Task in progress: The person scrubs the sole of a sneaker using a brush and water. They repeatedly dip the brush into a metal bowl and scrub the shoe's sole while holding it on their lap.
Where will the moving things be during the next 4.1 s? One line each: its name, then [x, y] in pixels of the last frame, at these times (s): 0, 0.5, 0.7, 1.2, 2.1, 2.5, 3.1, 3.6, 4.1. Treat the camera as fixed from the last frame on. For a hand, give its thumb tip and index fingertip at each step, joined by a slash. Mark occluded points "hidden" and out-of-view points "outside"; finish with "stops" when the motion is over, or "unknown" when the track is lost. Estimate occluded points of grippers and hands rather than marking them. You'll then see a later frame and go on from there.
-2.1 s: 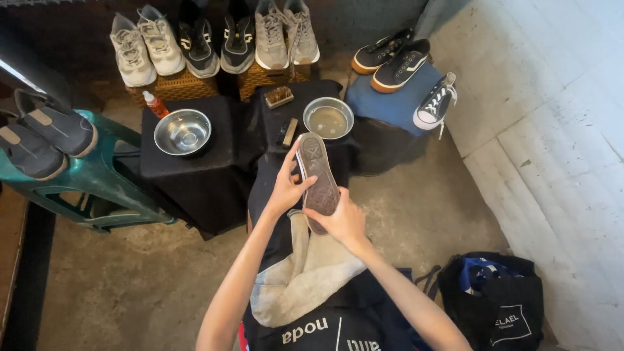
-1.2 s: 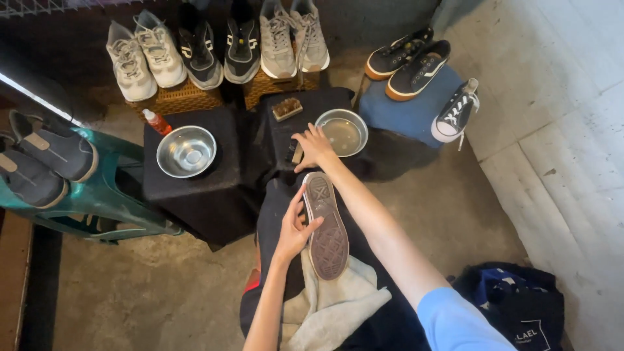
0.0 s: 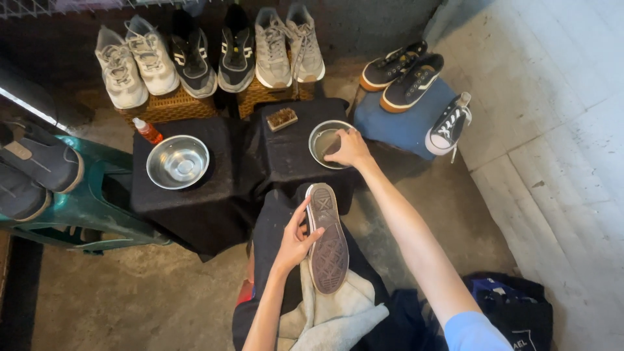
sneaker with brown sole: [327, 238] [329, 238] [327, 239] [328, 240] [330, 253] [333, 248] stops
wooden brush with dark bristles: [332, 146] [342, 128] [341, 138] [345, 142] [337, 232] [334, 223] [335, 227] [329, 240] [332, 241]
left hand: [320, 229]/[305, 196] [321, 229]/[308, 197] [320, 229]/[307, 196] [324, 230]/[309, 195] [327, 273]/[316, 203] [335, 268]/[318, 206] [337, 271]/[318, 212] stops
right hand: [322, 160]/[337, 137] [326, 135]/[347, 110] [328, 145]/[347, 125] [330, 150]/[353, 128] [333, 251]/[332, 209] [329, 242]/[328, 204] [331, 245]/[327, 205] [323, 255]/[321, 216] [328, 257]/[320, 218]

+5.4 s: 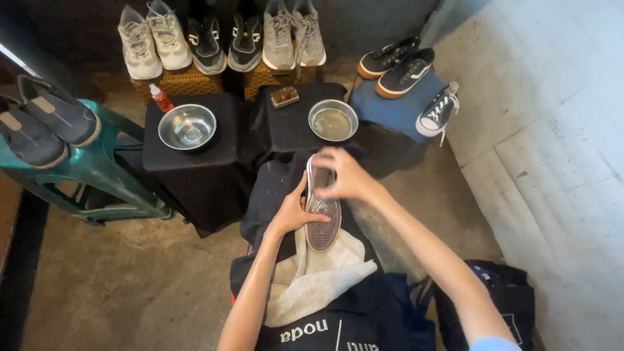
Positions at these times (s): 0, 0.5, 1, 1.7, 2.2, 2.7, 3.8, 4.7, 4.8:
wooden brush with dark bristles: [323, 177] [319, 158] [322, 146] [323, 150] [323, 143] [327, 142] [336, 149] [334, 152] [328, 160]
right hand: [317, 197]/[313, 164] [314, 174]/[315, 143] [314, 159]/[321, 132] [315, 164]/[323, 136] [316, 158]/[321, 129] [317, 155]/[330, 129] [323, 155]/[348, 144] [321, 160]/[344, 150] [312, 172]/[333, 155]

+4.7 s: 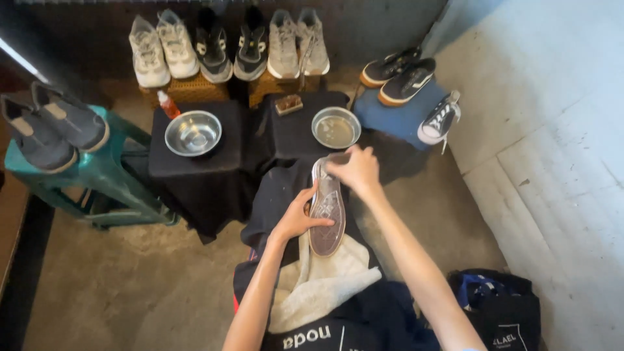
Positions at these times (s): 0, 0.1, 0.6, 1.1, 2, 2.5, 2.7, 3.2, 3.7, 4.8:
wooden brush with dark bristles: [337, 159] [331, 166] [334, 160] [322, 175] [332, 184] [340, 187] [333, 155] [332, 161] [337, 181] [342, 219]
right hand: [324, 167]/[347, 157] [315, 178]/[336, 161] [322, 170]/[338, 149] [323, 194]/[315, 162] [331, 204]/[326, 170] [338, 207]/[332, 173] [327, 173]/[328, 138] [326, 181]/[327, 147] [334, 201]/[328, 167] [343, 239]/[332, 206]

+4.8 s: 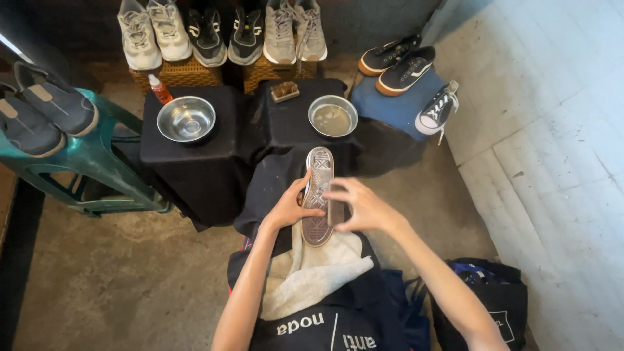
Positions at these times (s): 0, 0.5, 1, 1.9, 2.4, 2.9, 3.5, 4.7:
wooden brush with dark bristles: [336, 211] [339, 215] [331, 180] [325, 189] [320, 200] [317, 195] [315, 191] [318, 149]
right hand: [338, 231]/[326, 197] [340, 234]/[329, 201] [326, 199]/[324, 166] [324, 208]/[317, 174] [320, 220]/[313, 188] [314, 211]/[310, 182] [312, 208]/[309, 178] [312, 166]/[313, 137]

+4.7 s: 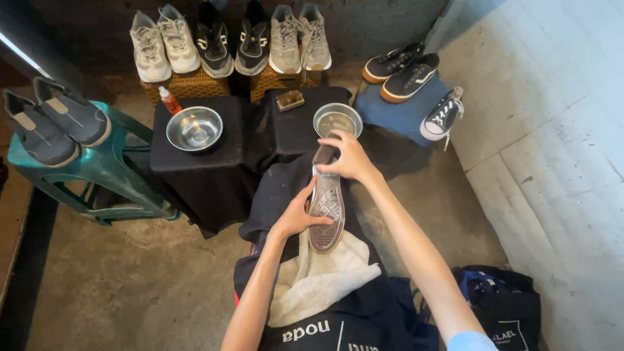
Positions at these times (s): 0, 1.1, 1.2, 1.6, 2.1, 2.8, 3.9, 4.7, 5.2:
wooden brush with dark bristles: [324, 155] [334, 156] [330, 146] stops
right hand: [318, 172]/[319, 143] [323, 169]/[333, 145] [317, 154]/[331, 135] [317, 155]/[336, 142] [317, 149]/[339, 140] [315, 151]/[339, 142] [319, 153]/[339, 142] [315, 151]/[333, 140] [315, 151]/[335, 140]

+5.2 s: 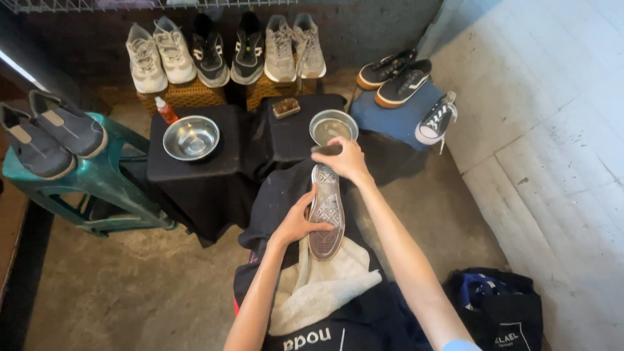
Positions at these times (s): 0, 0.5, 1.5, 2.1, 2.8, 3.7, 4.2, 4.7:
wooden brush with dark bristles: [327, 150] [325, 151] [327, 151] [332, 157] [322, 158] [325, 192] [320, 202] [322, 209]
left hand: [333, 231]/[317, 183] [332, 233]/[316, 185] [332, 232]/[317, 185] [331, 231]/[315, 184] [335, 233]/[317, 186] [333, 231]/[312, 182] [330, 227]/[306, 176] [328, 230]/[305, 181]
right hand: [311, 158]/[330, 147] [310, 159]/[329, 148] [312, 160]/[333, 148] [322, 172]/[335, 150] [318, 179]/[315, 146] [326, 218]/[314, 180] [321, 225]/[312, 188] [320, 233]/[315, 198]

